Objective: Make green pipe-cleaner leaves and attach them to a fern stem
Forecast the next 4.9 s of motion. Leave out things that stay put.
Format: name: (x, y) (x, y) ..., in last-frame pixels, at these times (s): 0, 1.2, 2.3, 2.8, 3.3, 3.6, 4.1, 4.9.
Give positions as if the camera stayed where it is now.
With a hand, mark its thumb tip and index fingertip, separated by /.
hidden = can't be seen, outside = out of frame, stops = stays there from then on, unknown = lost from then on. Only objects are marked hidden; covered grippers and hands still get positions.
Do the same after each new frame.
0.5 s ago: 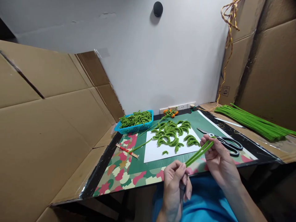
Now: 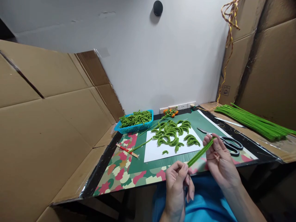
folded green pipe cleaner: (200, 154) (182, 157) (194, 154) (193, 157) (196, 163) (194, 162) (187, 156) (185, 156)
left hand: (187, 163)/(190, 175) (174, 153)/(174, 158) (184, 156)/(186, 155) (184, 157)/(185, 158) (182, 157)/(185, 166) (180, 156)/(182, 166) (180, 155)/(181, 163) (182, 156)/(181, 160)
right hand: (214, 138)/(212, 135) (195, 160)/(194, 158) (189, 157)/(189, 156) (188, 159)/(187, 159) (192, 165)/(192, 164) (195, 163)/(194, 162) (191, 159)/(191, 161) (191, 160)/(186, 160)

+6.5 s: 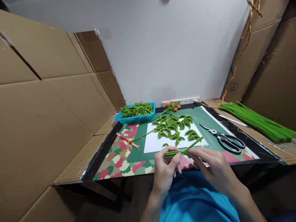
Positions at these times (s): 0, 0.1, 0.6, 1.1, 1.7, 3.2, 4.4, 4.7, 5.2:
folded green pipe cleaner: (184, 152) (184, 152) (187, 156) (191, 160) (186, 154) (189, 146) (186, 146) (187, 146) (186, 141)
left hand: (182, 152)/(181, 153) (182, 152)/(181, 154) (186, 155)/(187, 159) (193, 159)/(194, 162) (187, 153)/(185, 157) (183, 145)/(189, 148) (187, 145)/(189, 149) (187, 145)/(190, 148) (185, 142)/(188, 145)
right hand: (195, 155)/(187, 154) (196, 154)/(187, 154) (192, 158)/(190, 162) (195, 161)/(198, 170) (193, 157)/(190, 154) (198, 146)/(186, 146) (204, 154)/(187, 147) (199, 152)/(186, 149) (186, 141)/(191, 146)

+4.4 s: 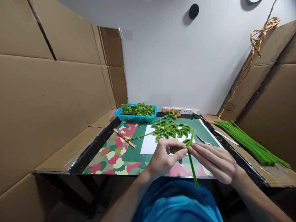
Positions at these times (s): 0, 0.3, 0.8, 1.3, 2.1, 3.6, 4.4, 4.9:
folded green pipe cleaner: (189, 151) (189, 151) (188, 148) (192, 147) (203, 147) (185, 157) (183, 155) (185, 153)
left hand: (190, 150)/(191, 155) (189, 151)/(192, 154) (187, 148)/(189, 152) (184, 146)/(181, 150) (194, 158)/(189, 160) (185, 150)/(182, 156) (185, 152)/(183, 160) (185, 153)/(186, 162)
right hand: (205, 161)/(191, 152) (199, 159)/(188, 154) (189, 147)/(192, 153) (194, 147)/(194, 156) (205, 146)/(201, 147) (189, 154)/(191, 158) (187, 153)/(186, 152) (188, 153)/(186, 149)

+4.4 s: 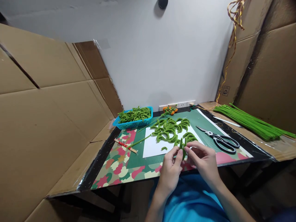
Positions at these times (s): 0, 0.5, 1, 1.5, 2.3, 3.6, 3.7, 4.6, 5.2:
folded green pipe cleaner: (183, 152) (184, 149) (182, 151) (180, 150) (179, 157) (187, 160) (187, 161) (184, 158) (184, 154)
right hand: (185, 149)/(185, 147) (187, 148)/(185, 145) (186, 151)/(184, 148) (186, 152)/(182, 146) (184, 154)/(182, 150) (189, 150)/(186, 152) (189, 150)/(187, 153) (190, 147)/(185, 144) (191, 147)/(191, 140)

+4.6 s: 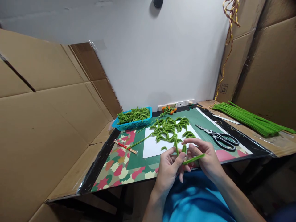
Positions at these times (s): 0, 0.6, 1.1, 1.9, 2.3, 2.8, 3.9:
folded green pipe cleaner: (184, 157) (184, 153) (179, 151) (180, 154) (180, 151) stops
left hand: (186, 152)/(184, 155) (185, 147)/(182, 150) (180, 146)/(177, 147) (181, 149)/(181, 155) (184, 149)/(185, 154) (182, 148)/(182, 154) (188, 151)/(187, 151)
right hand: (189, 146)/(185, 144) (191, 146)/(190, 140) (191, 147)/(194, 137) (186, 151)/(182, 149) (186, 149)/(184, 145) (185, 149)/(183, 147) (186, 146)/(184, 145)

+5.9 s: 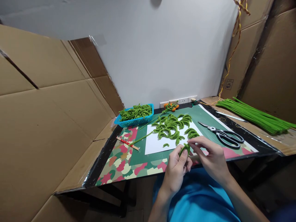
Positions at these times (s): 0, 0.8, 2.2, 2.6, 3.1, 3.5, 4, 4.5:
folded green pipe cleaner: (185, 149) (183, 148) (187, 155) (188, 153) (187, 153) (185, 152) (185, 157) (186, 158)
left hand: (189, 148)/(190, 156) (190, 151)/(187, 157) (191, 160)/(187, 168) (194, 158)/(192, 168) (193, 153)/(193, 162) (190, 151)/(190, 158) (194, 153)/(196, 160) (195, 155)/(197, 166)
right hand: (192, 144)/(187, 143) (193, 147)/(190, 145) (193, 158)/(193, 163) (196, 154)/(194, 160) (197, 151)/(187, 147) (195, 151)/(189, 151) (192, 151)/(196, 161) (192, 149)/(201, 161)

